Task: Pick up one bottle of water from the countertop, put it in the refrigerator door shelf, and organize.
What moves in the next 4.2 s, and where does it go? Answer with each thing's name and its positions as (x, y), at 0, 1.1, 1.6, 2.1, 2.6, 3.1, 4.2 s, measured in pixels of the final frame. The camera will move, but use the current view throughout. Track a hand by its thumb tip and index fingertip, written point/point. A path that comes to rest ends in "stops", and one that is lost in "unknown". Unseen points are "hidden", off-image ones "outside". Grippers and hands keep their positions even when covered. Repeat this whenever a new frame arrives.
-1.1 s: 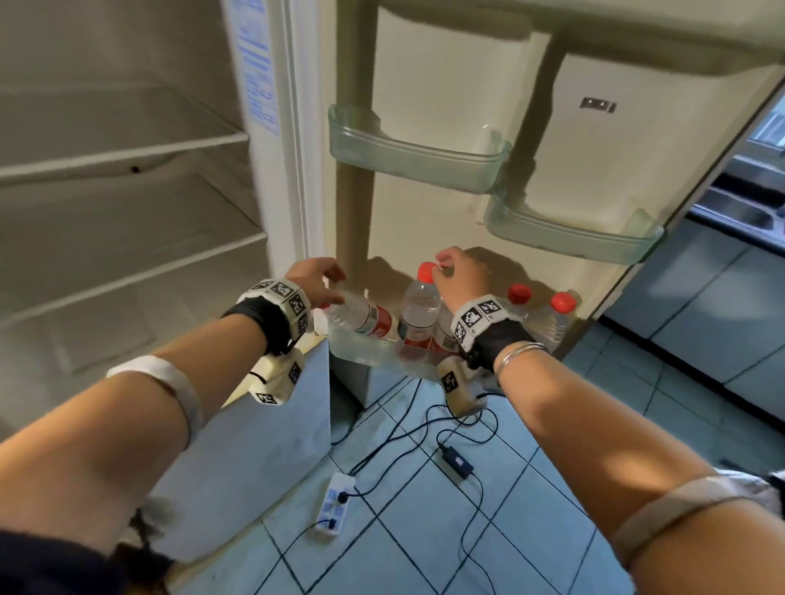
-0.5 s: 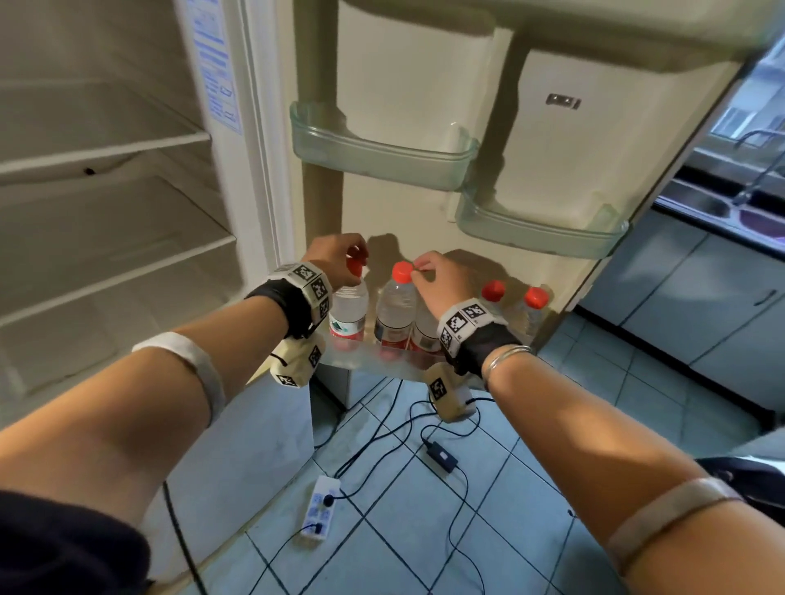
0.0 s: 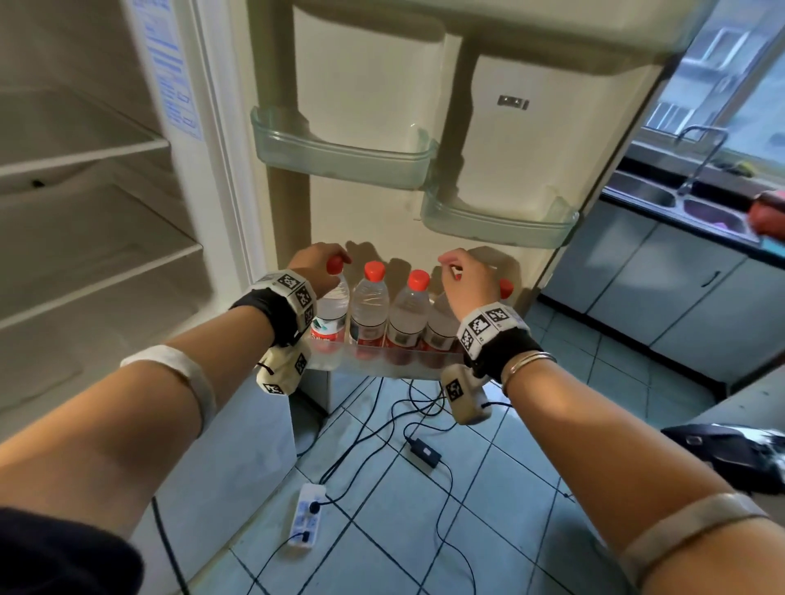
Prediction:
clear water bottle with red cap and red-white label: (330, 307) (305, 307) (305, 307) (305, 307) hidden hidden hidden
upper refrigerator door: (435, 178) (456, 177) (468, 219) (489, 365) outside outside outside
left hand: (334, 275)/(348, 262) (329, 291)/(329, 266) (288, 359)/(288, 330) (157, 498)/(156, 453) outside outside outside
right hand: (449, 266)/(439, 261) (577, 224)/(601, 188) (629, 253)/(636, 240) (579, 381)/(600, 334) outside/(240, 471) outside outside

